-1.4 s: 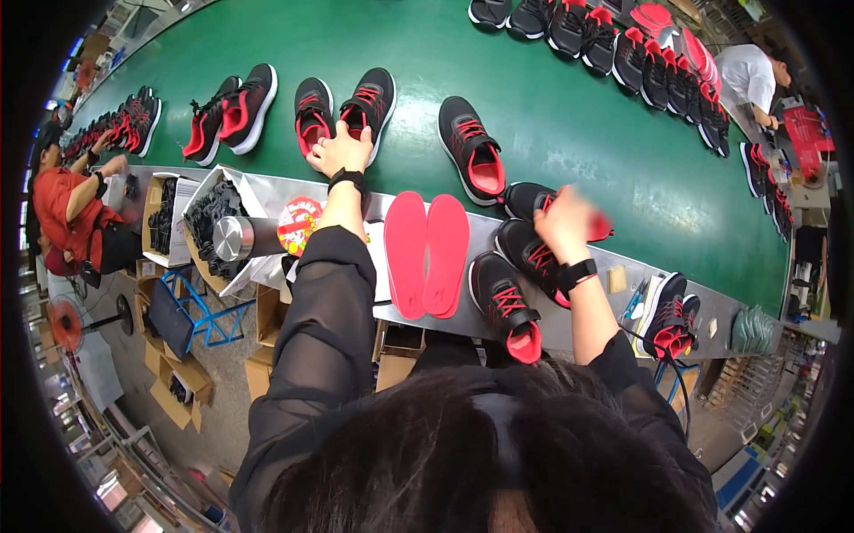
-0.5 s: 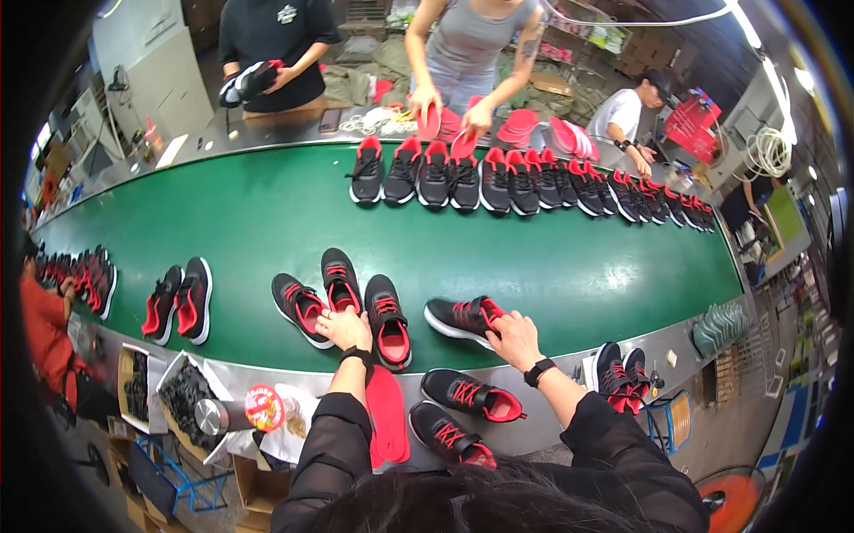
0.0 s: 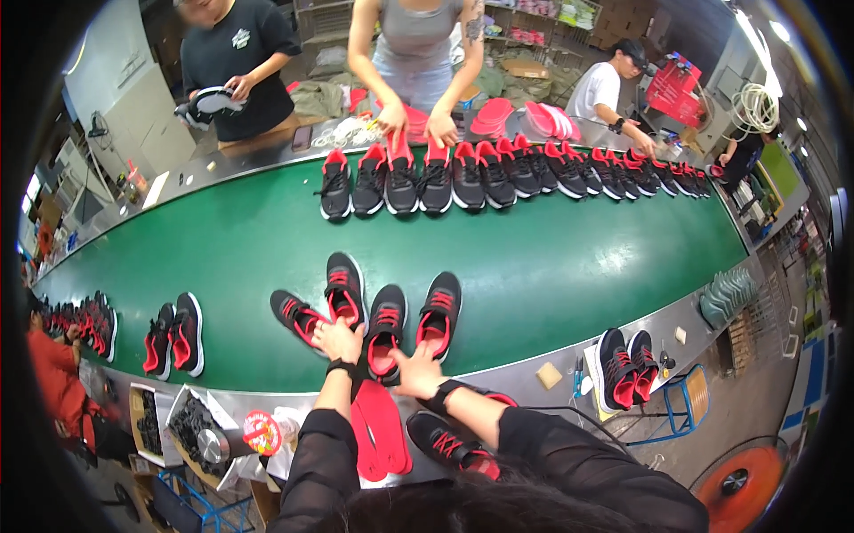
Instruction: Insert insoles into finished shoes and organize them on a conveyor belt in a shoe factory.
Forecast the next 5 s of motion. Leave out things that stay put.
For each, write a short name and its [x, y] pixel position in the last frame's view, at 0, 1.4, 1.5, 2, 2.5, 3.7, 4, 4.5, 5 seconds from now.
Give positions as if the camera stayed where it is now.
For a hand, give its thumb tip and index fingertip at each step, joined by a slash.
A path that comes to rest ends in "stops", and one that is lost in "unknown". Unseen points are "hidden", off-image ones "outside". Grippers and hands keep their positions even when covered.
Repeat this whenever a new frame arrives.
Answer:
black sneaker with red lining: [300, 320] [488, 281] [508, 284] [561, 319] [548, 350] [577, 369] stops
black sneaker with red lining: [346, 292] [527, 287] [551, 285] [597, 327] [587, 348] [608, 369] stops
black sneaker with red lining: [386, 330] [588, 281] [624, 281] [675, 321] [667, 325] stops
black sneaker with red lining: [439, 314] [605, 264] [639, 265] [693, 321] [681, 322] stops
black sneaker with red lining: [491, 400] [491, 400] [491, 400] [491, 400] [491, 400] [453, 395] [507, 369] [519, 378] [517, 382]
black sneaker with red lining: [451, 444] [451, 444] [451, 444] [451, 444] [451, 444] [438, 441] [483, 406] [488, 403] [490, 406]
black sneaker with red lining: [615, 368] [615, 368] [615, 368] [615, 368] [628, 359] stops
black sneaker with red lining: [642, 364] [642, 364] [642, 364] [642, 364] [658, 350] stops
stack of red insoles: [390, 429] [390, 429] [390, 429] [390, 429] [390, 429] [370, 410] [385, 416] [390, 394] [523, 273]
left hand: [361, 327]/[342, 323] [538, 320]/[532, 299] [565, 320]/[560, 300] [602, 371]/[601, 354] [599, 395]/[595, 381] [385, 426]/[355, 418] [400, 423]/[366, 412] [411, 403]/[387, 402] [422, 400]/[398, 377]
right hand: [397, 392]/[394, 350] [605, 313]/[604, 292] [638, 314]/[639, 294] [674, 352]/[682, 336] [637, 386]/[649, 376] [470, 447]/[475, 434] [514, 418]/[520, 416] [488, 424]/[495, 408] [533, 268]/[521, 261]

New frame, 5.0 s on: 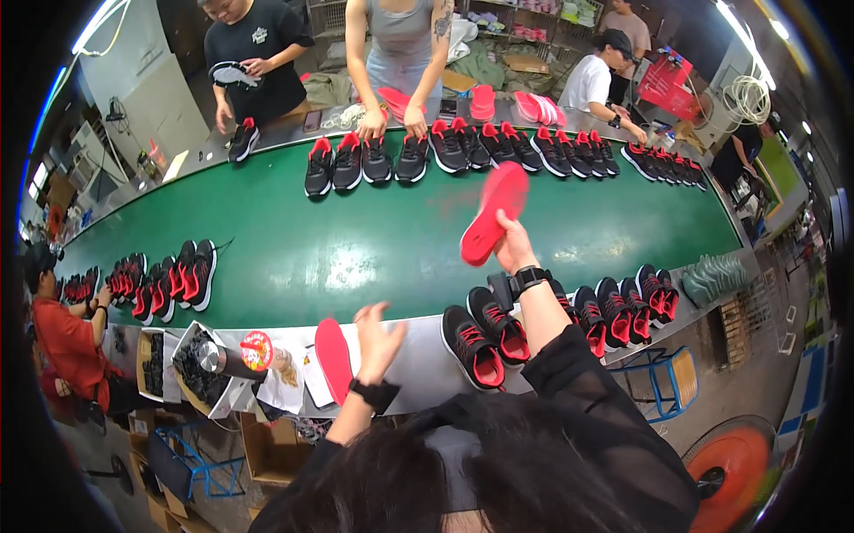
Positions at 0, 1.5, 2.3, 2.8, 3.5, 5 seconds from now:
red insole: [334, 358] [406, 343] [530, 368] [519, 392] hidden hidden
red insole with white underside: hidden [375, 360] [365, 344] stops
left hand: [404, 325]/[384, 304] [357, 358]/[354, 359] [476, 369]/[477, 355] [482, 350]/[481, 345] [482, 360]/[480, 356] [439, 169]/[445, 181]
right hand: [501, 207]/[492, 204] [376, 378]/[384, 350] [535, 385]/[536, 367] [500, 398]/[512, 390] [487, 383]/[493, 378] [495, 372]/[498, 366]

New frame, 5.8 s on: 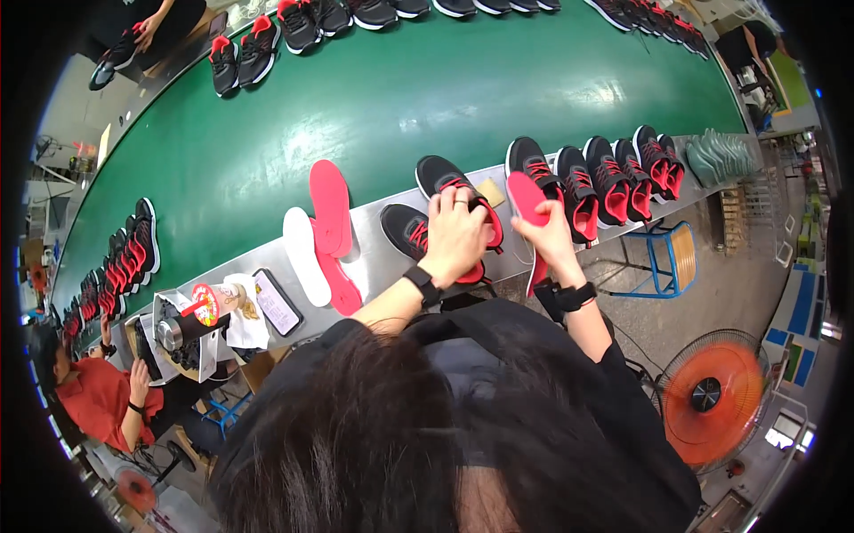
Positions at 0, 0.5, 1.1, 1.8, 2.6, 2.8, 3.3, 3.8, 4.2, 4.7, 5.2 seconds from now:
black sneaker with red lining: [454, 193] [461, 198] [455, 197] [472, 213] stops
red insole with white underside: [306, 256] [306, 256] [306, 256] [306, 256] [306, 256] [306, 256] [299, 251] [321, 269] [377, 262] [378, 251] [378, 251]
red insole: [338, 280] [338, 280] [338, 280] [338, 280] [338, 280] [338, 280] [310, 284] [316, 272] [319, 265] stops
red insole: [330, 208] [330, 208] [330, 208] [330, 208] [357, 242] [375, 260] [357, 251] [513, 268] [558, 279] [578, 247] [597, 241]
left hand: [488, 224]/[482, 214] [482, 216]/[477, 212] [478, 214]/[473, 210] [453, 196]/[452, 188] [380, 282]/[370, 254] [367, 280]/[360, 262] [318, 265]/[289, 254] [327, 272]/[331, 263] [375, 267]/[359, 271] [550, 209]/[556, 193] [586, 209]/[588, 201]
right hand: [514, 221]/[539, 209] [478, 238]/[487, 226] [487, 241]/[498, 227] [494, 238]/[496, 238] [489, 250]/[499, 239] [402, 254]/[410, 234] [363, 268]/[373, 233] [504, 276]/[521, 253] [553, 267]/[570, 266] [569, 251]/[580, 245] [591, 255]/[599, 254]

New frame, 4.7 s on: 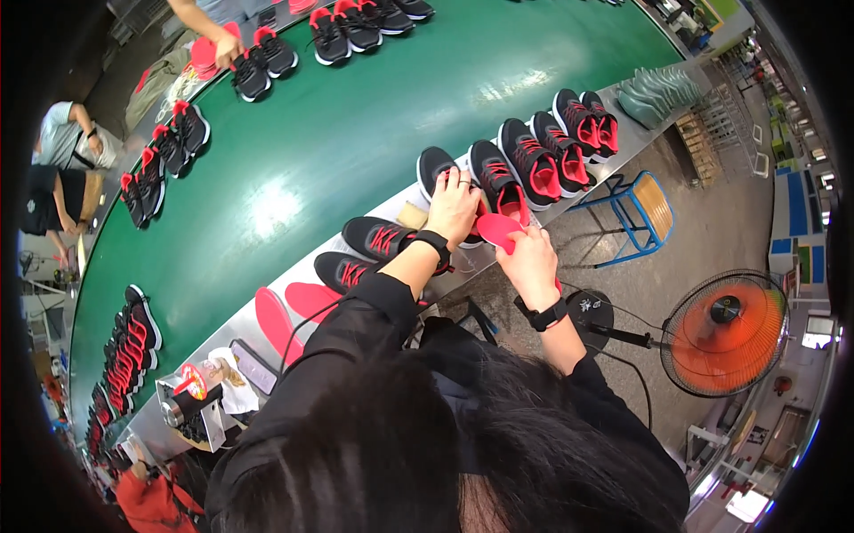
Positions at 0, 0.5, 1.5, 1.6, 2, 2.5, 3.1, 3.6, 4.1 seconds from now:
red insole: [510, 240] [532, 227] [527, 214] [526, 211] hidden hidden hidden hidden hidden
left hand: [474, 211]/[474, 194] [514, 199]/[514, 190] [511, 196]/[510, 191] stops
right hand: [502, 247]/[514, 237] [529, 243]/[539, 239] [524, 231]/[539, 214] [523, 225]/[538, 209] [528, 229]/[533, 227] [510, 210]/[514, 210] [519, 215]/[526, 219] [515, 213]/[527, 213] [520, 215]/[526, 182]

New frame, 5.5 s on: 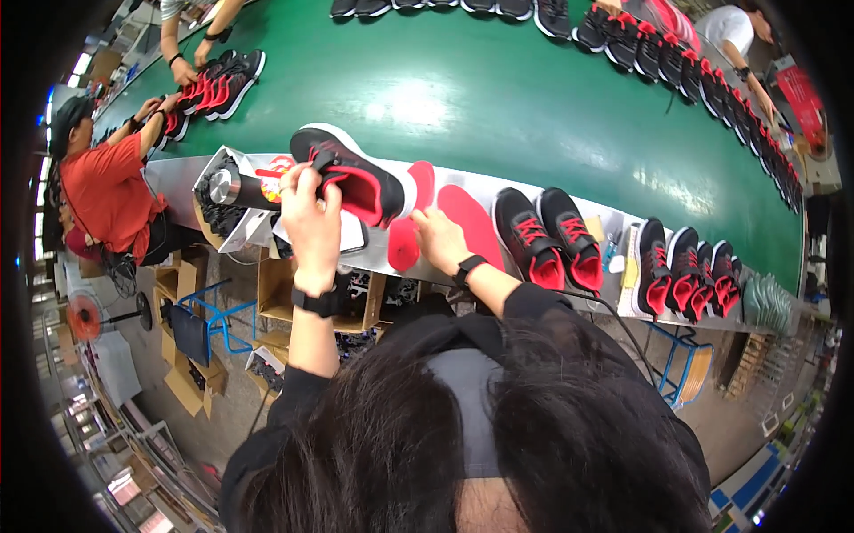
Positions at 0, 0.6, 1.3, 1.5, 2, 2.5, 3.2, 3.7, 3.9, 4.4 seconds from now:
black sneaker with red lining: [352, 173] [383, 245] [421, 202] [420, 201] [417, 205] [418, 204] [416, 200] [423, 203] stops
red insole: [411, 213] [400, 211] [454, 236] [445, 247] [437, 234] [433, 230] hidden hidden hidden hidden
left hand: [327, 184]/[318, 178] [377, 258]/[375, 250] [441, 216]/[439, 205] [440, 210]/[438, 203] [441, 209]/[436, 204] [440, 206]/[438, 199] [440, 206]/[436, 201] [444, 210]/[439, 200] [443, 209]/[437, 201] [425, 210]/[424, 204]
right hand: [414, 234]/[414, 218] [431, 244]/[426, 214] [475, 261]/[485, 218] [470, 269]/[478, 245] [454, 257]/[472, 228] [462, 257]/[472, 223] [454, 236]/[456, 238] [463, 246]/[480, 213] [462, 231]/[473, 218] [525, 259]/[534, 240]

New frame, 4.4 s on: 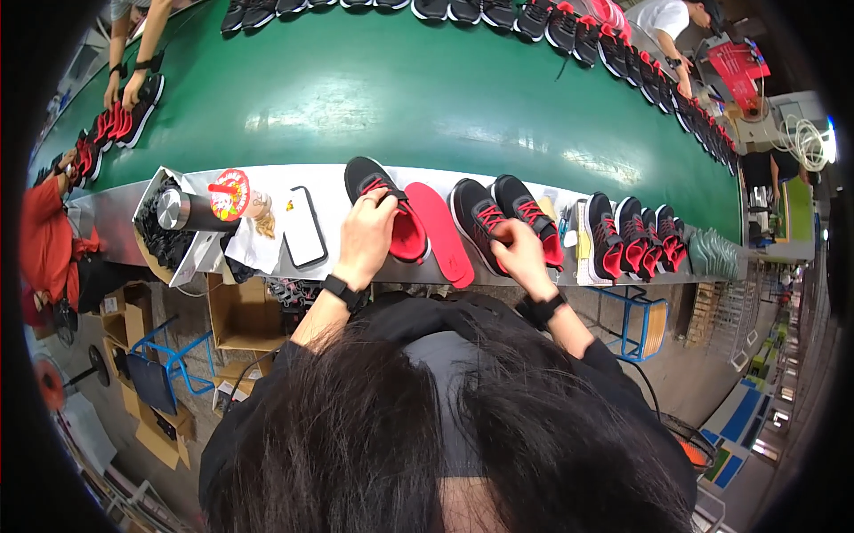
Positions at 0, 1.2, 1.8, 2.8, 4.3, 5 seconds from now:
black sneaker with red lining: [386, 208] [434, 187] [448, 200] [386, 198] [197, 110] [197, 110]
black sneaker with red lining: [603, 237] [603, 237] [598, 229] [442, 198] [226, 99] [226, 99]
black sneaker with red lining: [528, 220] [531, 227] [523, 222] [525, 216] [302, 82] [302, 82]
black sneaker with red lining: [483, 224] [497, 219] [492, 203] [488, 205] [264, 88] [264, 88]
red insole with white underside: [439, 233] [439, 233] [439, 233] [439, 233] [439, 233] [457, 219]
red insole: hidden [366, 211] [366, 211] [366, 211] [366, 211] [415, 212]
left hand: [393, 209]/[392, 204] [441, 252]/[449, 247] [442, 258]/[458, 245] [437, 267]/[432, 233] [264, 143]/[264, 123] [447, 229]/[427, 195]
right hand: [492, 247]/[497, 227] [504, 279]/[518, 264] [587, 271]/[588, 262] [495, 267]/[502, 244] [412, 179]/[412, 164] [465, 263]/[448, 237]

